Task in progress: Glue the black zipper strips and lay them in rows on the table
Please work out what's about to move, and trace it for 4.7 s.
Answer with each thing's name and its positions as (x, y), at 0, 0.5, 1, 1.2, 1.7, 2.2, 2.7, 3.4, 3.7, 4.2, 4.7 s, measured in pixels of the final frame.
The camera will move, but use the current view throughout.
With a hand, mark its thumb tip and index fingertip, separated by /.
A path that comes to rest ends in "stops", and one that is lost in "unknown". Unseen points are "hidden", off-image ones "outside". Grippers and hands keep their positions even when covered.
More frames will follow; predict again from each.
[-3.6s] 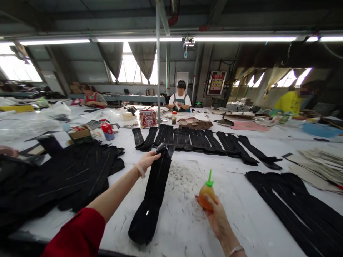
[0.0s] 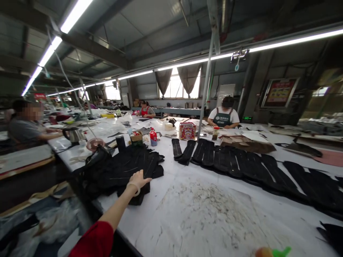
black zipper strip: hidden (135, 182) (188, 200) (213, 236) (216, 240) (217, 237) (216, 235) (223, 231) (223, 233) (219, 245) (218, 244)
left hand: (149, 179)/(144, 174) (145, 175)/(142, 168) (188, 199)/(186, 194) (211, 233)/(216, 238) (216, 240)/(229, 254) (219, 243)/outside (220, 244)/(232, 256) outside outside outside outside

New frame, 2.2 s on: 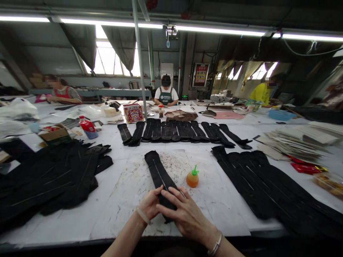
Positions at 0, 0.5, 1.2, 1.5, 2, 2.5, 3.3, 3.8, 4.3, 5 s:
amber glue bottle with green nozzle: (192, 179) (192, 179) (192, 179) (192, 179) (192, 179) (192, 179) (192, 179) (193, 180) (218, 171) (193, 173)
black zipper strip: (161, 183) (161, 182) (165, 177) (165, 179) (163, 186) (163, 186) (161, 186) (163, 188) (158, 192) (157, 193)
left hand: (164, 186)/(172, 190) (165, 186)/(172, 188) (173, 189)/(175, 185) (177, 192)/(178, 188) (174, 202)/(173, 197) (170, 201)/(170, 196) (169, 208)/(175, 193) (170, 206)/(172, 195) (159, 197)/(170, 187) (157, 198)/(166, 193)
right hand: (173, 213)/(161, 208) (171, 196)/(173, 202) (187, 198)/(193, 195) (184, 191)/(192, 184) (174, 204)/(171, 208) (170, 198)/(172, 189) (169, 202)/(174, 202) (191, 185)/(196, 175) (223, 168)/(216, 163) (192, 177)/(194, 159)

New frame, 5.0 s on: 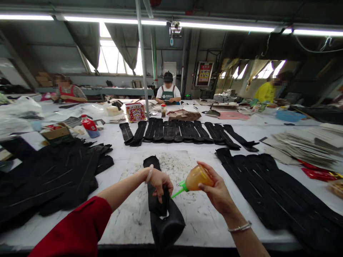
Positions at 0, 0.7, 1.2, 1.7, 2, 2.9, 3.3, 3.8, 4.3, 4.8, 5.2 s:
amber glue bottle with green nozzle: (197, 178) (189, 173) (189, 171) (196, 175) (200, 176) (217, 178) (223, 177) (229, 179) (231, 182) (234, 177) (236, 173)
black zipper strip: (159, 198) (159, 197) (159, 198) (159, 198) (159, 197) (164, 189) (164, 186) (165, 183) (163, 179) (158, 182) (169, 182)
left hand: (158, 204)/(167, 198) (160, 204)/(167, 198) (158, 205)/(166, 198) (159, 202)/(165, 195) (158, 200)/(164, 192) (164, 187)/(166, 181) (165, 185)/(167, 177) (169, 180)/(169, 173) (172, 173)/(170, 169) (172, 161)/(165, 162) (177, 163)/(170, 166)
right hand: (197, 184)/(199, 163) (186, 177)/(185, 159) (188, 172)/(186, 158) (197, 175)/(192, 162) (201, 176)/(196, 163) (220, 175)/(212, 168) (227, 174)/(220, 167) (233, 177)/(227, 168) (235, 181)/(228, 169) (240, 176)/(230, 170) (241, 170)/(233, 166)

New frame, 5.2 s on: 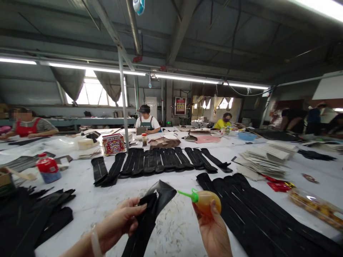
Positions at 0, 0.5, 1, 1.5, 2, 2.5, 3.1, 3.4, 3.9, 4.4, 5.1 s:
amber glue bottle with green nozzle: (207, 203) (205, 202) (203, 205) (197, 207) (196, 229) (190, 227) (188, 221) stops
black zipper strip: (141, 232) (149, 228) (147, 235) (146, 235) (129, 235) (106, 250) outside (128, 244) (130, 241) (133, 237) (130, 239)
left hand: (150, 204)/(145, 208) (153, 204)/(148, 207) (155, 202)/(149, 205) (156, 201)/(150, 204) (137, 196)/(129, 201) (107, 239)/(104, 224) (115, 241)/(115, 242) (131, 236)/(137, 237) (135, 244)/(144, 245) (146, 254)/(147, 248) outside/(141, 255)
right hand: (211, 199)/(206, 195) (209, 199)/(208, 195) (205, 203)/(210, 193) (197, 204)/(202, 195) (201, 219)/(189, 226) (185, 224)/(188, 216) (184, 240)/(191, 224) outside (150, 255)/outside outside/(172, 249) outside

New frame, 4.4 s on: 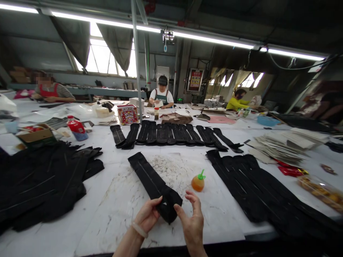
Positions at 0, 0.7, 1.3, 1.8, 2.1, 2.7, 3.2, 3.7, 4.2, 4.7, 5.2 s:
amber glue bottle with green nozzle: (198, 183) (198, 183) (198, 183) (198, 183) (198, 183) (198, 180) (212, 178) (194, 177) (184, 173) stops
black zipper strip: (153, 186) (151, 187) (155, 190) (158, 192) (157, 192) (157, 195) (154, 198) (154, 200) (154, 198) (155, 198) (155, 201)
left hand: (163, 198)/(164, 194) (162, 202)/(160, 198) (159, 212)/(161, 198) (161, 211)/(158, 194) (162, 216)/(170, 198) (161, 215)/(163, 201) (155, 207)/(159, 199) stops
right hand: (178, 203)/(185, 198) (167, 212)/(157, 206) (159, 207)/(159, 192) (161, 210)/(160, 202) (161, 206)/(164, 206) (192, 183)/(195, 178) (222, 174)/(211, 169) (199, 172)/(194, 166) (184, 175)/(185, 160) (181, 174)/(182, 161) (185, 173)/(182, 163)

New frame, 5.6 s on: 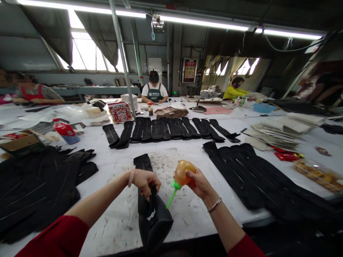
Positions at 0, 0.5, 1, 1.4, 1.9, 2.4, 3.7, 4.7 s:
amber glue bottle with green nozzle: (184, 173) (192, 175) (207, 172) (213, 171) (217, 169) (219, 171) (217, 178) (227, 171)
black zipper strip: (148, 200) (151, 196) (155, 187) (158, 184) (156, 181) (155, 181) (151, 175) (163, 178)
left hand: (148, 204)/(154, 195) (150, 198)/(154, 190) (157, 186)/(158, 179) (161, 182)/(162, 176) (162, 178)/(164, 174) (166, 176)/(165, 173) (169, 160)/(164, 160) (175, 159)/(169, 160)
right hand: (186, 171)/(181, 162) (196, 173)/(188, 165) (210, 168)/(203, 166) (215, 167)/(209, 165) (220, 166)/(214, 164) (222, 167)/(216, 165) (223, 174)/(215, 172) (230, 168)/(228, 167)

